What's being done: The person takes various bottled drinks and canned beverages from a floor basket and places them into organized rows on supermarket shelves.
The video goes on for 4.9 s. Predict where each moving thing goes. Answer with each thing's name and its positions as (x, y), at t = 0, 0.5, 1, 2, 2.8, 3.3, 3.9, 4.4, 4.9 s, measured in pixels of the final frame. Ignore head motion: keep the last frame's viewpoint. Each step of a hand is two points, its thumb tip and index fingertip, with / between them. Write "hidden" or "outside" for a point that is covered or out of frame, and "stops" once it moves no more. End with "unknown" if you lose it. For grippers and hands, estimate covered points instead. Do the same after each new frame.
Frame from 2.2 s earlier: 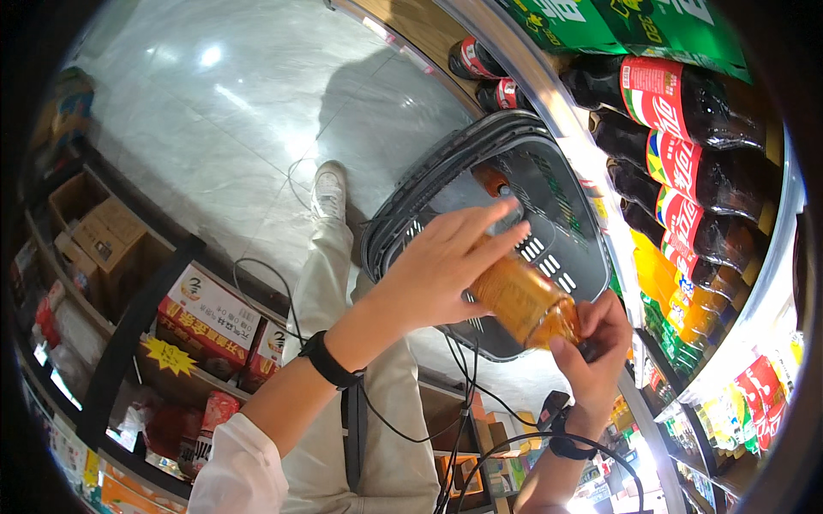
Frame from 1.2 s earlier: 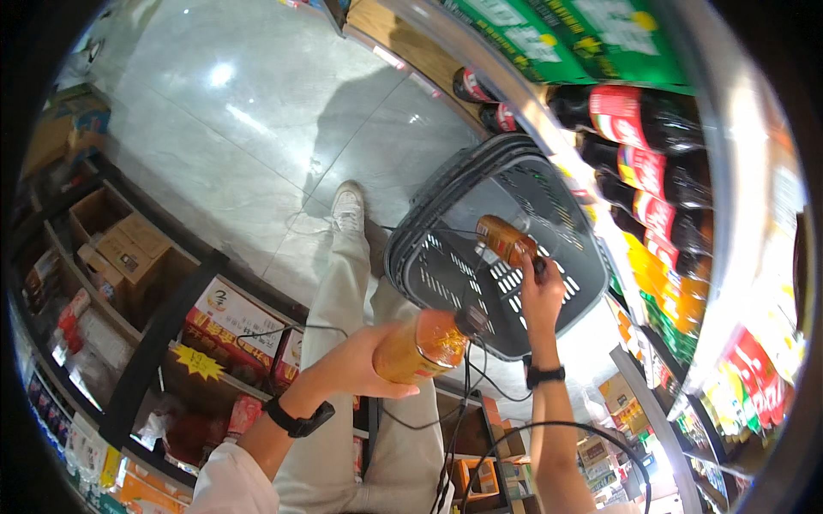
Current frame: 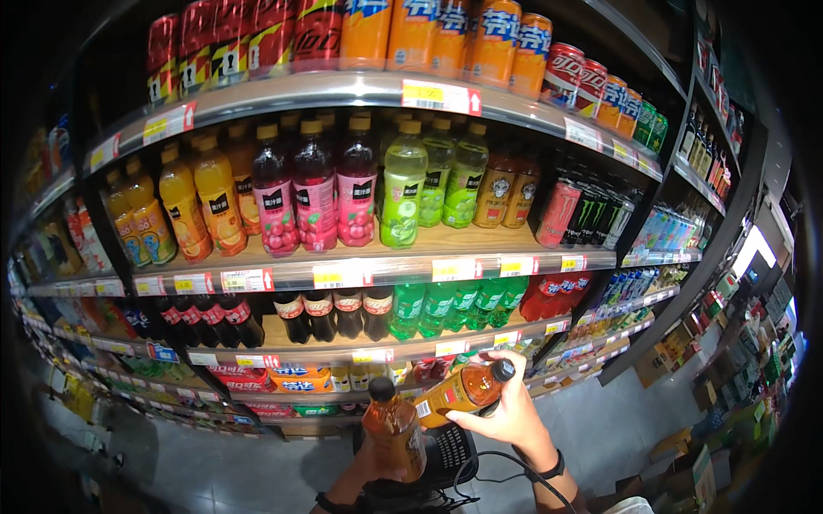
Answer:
amber tea bottle with black cap: (393, 434) (476, 341) (487, 205) (515, 174) (514, 173) (519, 175) (536, 170) (537, 177) (537, 177)
amber tea bottle with black cap: (463, 392) (590, 286) (622, 217) (583, 178) (570, 175) (569, 177) (573, 181) stops
left hand: (414, 465)/(422, 412) (549, 384)/(546, 331) (604, 224)/(566, 202) (600, 170)/(573, 148) (596, 167)/(564, 142) (598, 169)/(567, 145) (603, 172)/(571, 143) (575, 286)/(558, 258) (386, 464)/(398, 475)
right hand: (465, 411)/(502, 354) (597, 310)/(614, 255) (623, 234)/(672, 201) (605, 188)/(639, 165) (603, 190)/(628, 171) (602, 193)/(625, 174) (605, 193)/(628, 173) (602, 210)/(625, 193) (105, 244)/(139, 122)

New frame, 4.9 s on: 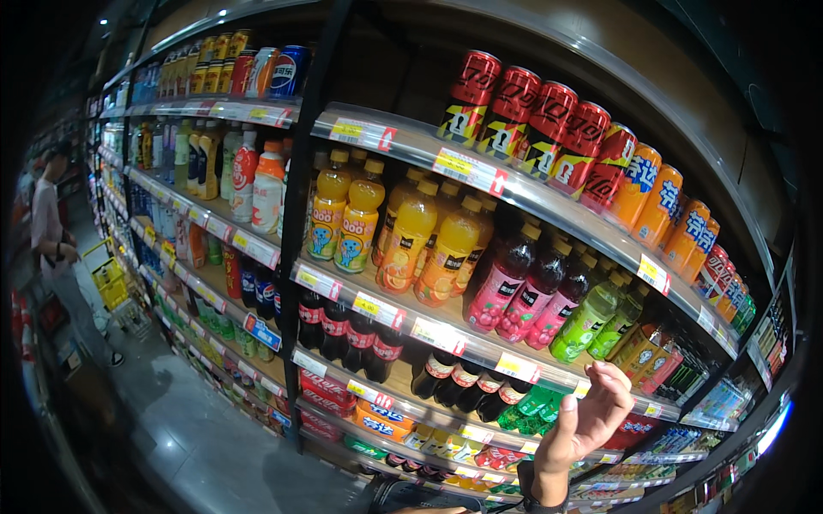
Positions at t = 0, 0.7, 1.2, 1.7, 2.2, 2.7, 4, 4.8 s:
red and yellow Coca-Cola can: (468, 98) (468, 98) (468, 98) (468, 98) (468, 84) (460, 77) stops
red and yellow Coca-Cola can: (507, 113) (507, 113) (507, 113) (503, 94) (504, 96) (490, 86) (490, 77) (490, 77)
red and yellow Coca-Cola can: (544, 131) (544, 131) (544, 131) (544, 131) (544, 131) (544, 131) (532, 99) (531, 97)
red and yellow Coca-Cola can: (577, 149) (577, 149) (577, 149) (577, 149) (577, 149) (577, 149) (577, 149) (579, 131)
left hand: (477, 505)/outside (294, 463)/(293, 472) (294, 421)/(303, 422) (465, 48)/(445, 32) (493, 83)/(469, 52) (469, 73)/(451, 48) (477, 91)/(455, 49) (481, 87)/(459, 50)
right hand: (580, 394)/(619, 375) (496, 83)/(505, 55) (481, 46)/(506, 26) (515, 67)/(530, 49) (521, 80)/(536, 56) (489, 67)/(510, 48) (532, 89)/(538, 64) (551, 56)/(575, 81)

